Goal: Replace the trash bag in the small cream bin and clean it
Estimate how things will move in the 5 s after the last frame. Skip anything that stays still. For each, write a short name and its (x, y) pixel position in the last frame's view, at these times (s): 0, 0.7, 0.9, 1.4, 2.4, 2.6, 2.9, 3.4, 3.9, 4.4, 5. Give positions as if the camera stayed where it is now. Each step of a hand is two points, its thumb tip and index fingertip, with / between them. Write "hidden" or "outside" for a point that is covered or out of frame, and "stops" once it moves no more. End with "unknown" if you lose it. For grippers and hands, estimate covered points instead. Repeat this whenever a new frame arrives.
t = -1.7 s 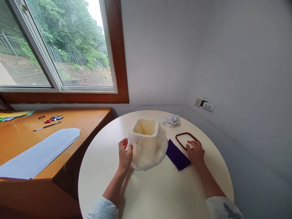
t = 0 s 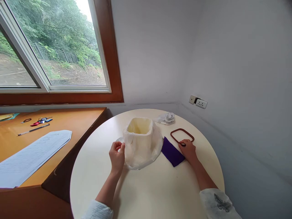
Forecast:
brown square bin rim ring: (182, 137) (184, 133) (187, 129) (172, 128) (151, 140) (151, 140) (151, 140) (150, 141) (150, 141) (149, 141) (146, 149)
left hand: (124, 143)/(123, 146) (124, 143)/(122, 146) (126, 144)/(124, 147) (128, 144)/(123, 149) (134, 151)/(133, 153) (134, 150)/(135, 152) (134, 150)/(136, 150) (134, 152)/(135, 154) (136, 154)/(135, 154) (134, 151)/(137, 150) (130, 147)/(131, 148)
right hand: (180, 144)/(179, 145) (182, 140)/(182, 140) (185, 138)/(184, 137) (171, 145)/(170, 142) (155, 160)/(153, 158) (155, 160)/(153, 159) (155, 160)/(152, 158) (155, 159)/(152, 158) (154, 160)/(152, 158) (153, 161)/(151, 159) (158, 156)/(155, 151)

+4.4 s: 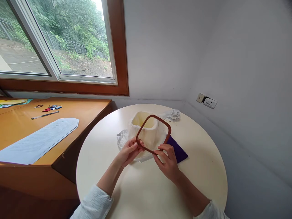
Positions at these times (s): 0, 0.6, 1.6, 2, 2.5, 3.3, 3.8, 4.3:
brown square bin rim ring: (154, 134) (150, 142) (151, 148) (154, 142) (165, 130) (167, 128) (164, 132) (152, 146)
left hand: (138, 143)/(141, 142) (134, 138)/(136, 140) (134, 140)/(133, 144) (134, 140)/(134, 141) (126, 133)/(126, 136) (147, 141)/(149, 129) (150, 151)/(154, 141) (143, 144)/(145, 140)
right hand: (156, 154)/(154, 152) (161, 150)/(159, 145) (166, 145)/(162, 142) (168, 143)/(165, 140) (174, 139)/(172, 137) (175, 138)/(174, 137) (169, 142)/(167, 142) (155, 151)/(154, 149)

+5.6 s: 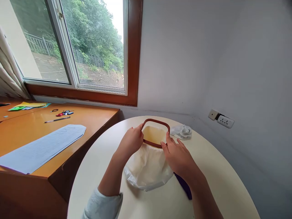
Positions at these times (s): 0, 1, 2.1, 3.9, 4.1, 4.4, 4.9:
small cream bin lined with a white bag: (151, 156) (152, 158) (150, 165) stops
brown square bin rim ring: (155, 133) (154, 138) (153, 144) stops
left hand: (141, 131)/(146, 127) (138, 139)/(143, 138) (142, 145)/(139, 148) unknown
right hand: (164, 142)/(166, 133) (162, 144)/(165, 136) (166, 143)/(164, 139) (165, 135)/(162, 128) stops

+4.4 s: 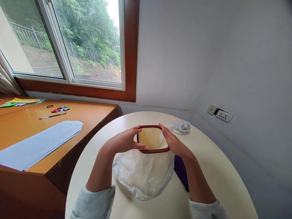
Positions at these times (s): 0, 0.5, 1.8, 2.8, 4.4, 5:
small cream bin lined with a white bag: (150, 161) (150, 161) (149, 158) (171, 128) (200, 147) (207, 147)
brown square bin rim ring: (153, 139) (153, 139) (151, 137) (186, 114) (207, 132) (213, 133)
left hand: (147, 146)/(144, 133) (148, 148)/(144, 131) (143, 128)/(138, 125) (144, 130)/(141, 125) (146, 138)/(144, 128) (147, 138)/(145, 129)

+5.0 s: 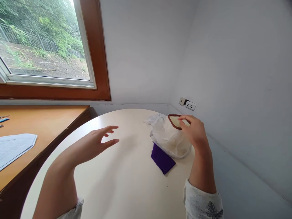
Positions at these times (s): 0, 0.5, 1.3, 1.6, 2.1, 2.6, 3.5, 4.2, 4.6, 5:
purple cloth: (162, 159) (162, 159) (161, 154) (164, 168) (185, 172) (194, 170) (198, 174) stops
left hand: (118, 139)/(117, 129) (100, 130)/(103, 134) (95, 131)/(98, 133) (94, 133)/(98, 133) (89, 133)/(94, 134) (86, 128)/(89, 129) (96, 128)/(95, 131) (109, 132)/(106, 135) (121, 147)/(120, 142) (120, 166)/(116, 147)
right hand: (183, 121)/(178, 120) (161, 152)/(157, 153) (155, 159)/(151, 152) (161, 174)/(153, 173) (187, 179)/(183, 183) (181, 167)/(177, 168) (142, 157)/(138, 157) unknown

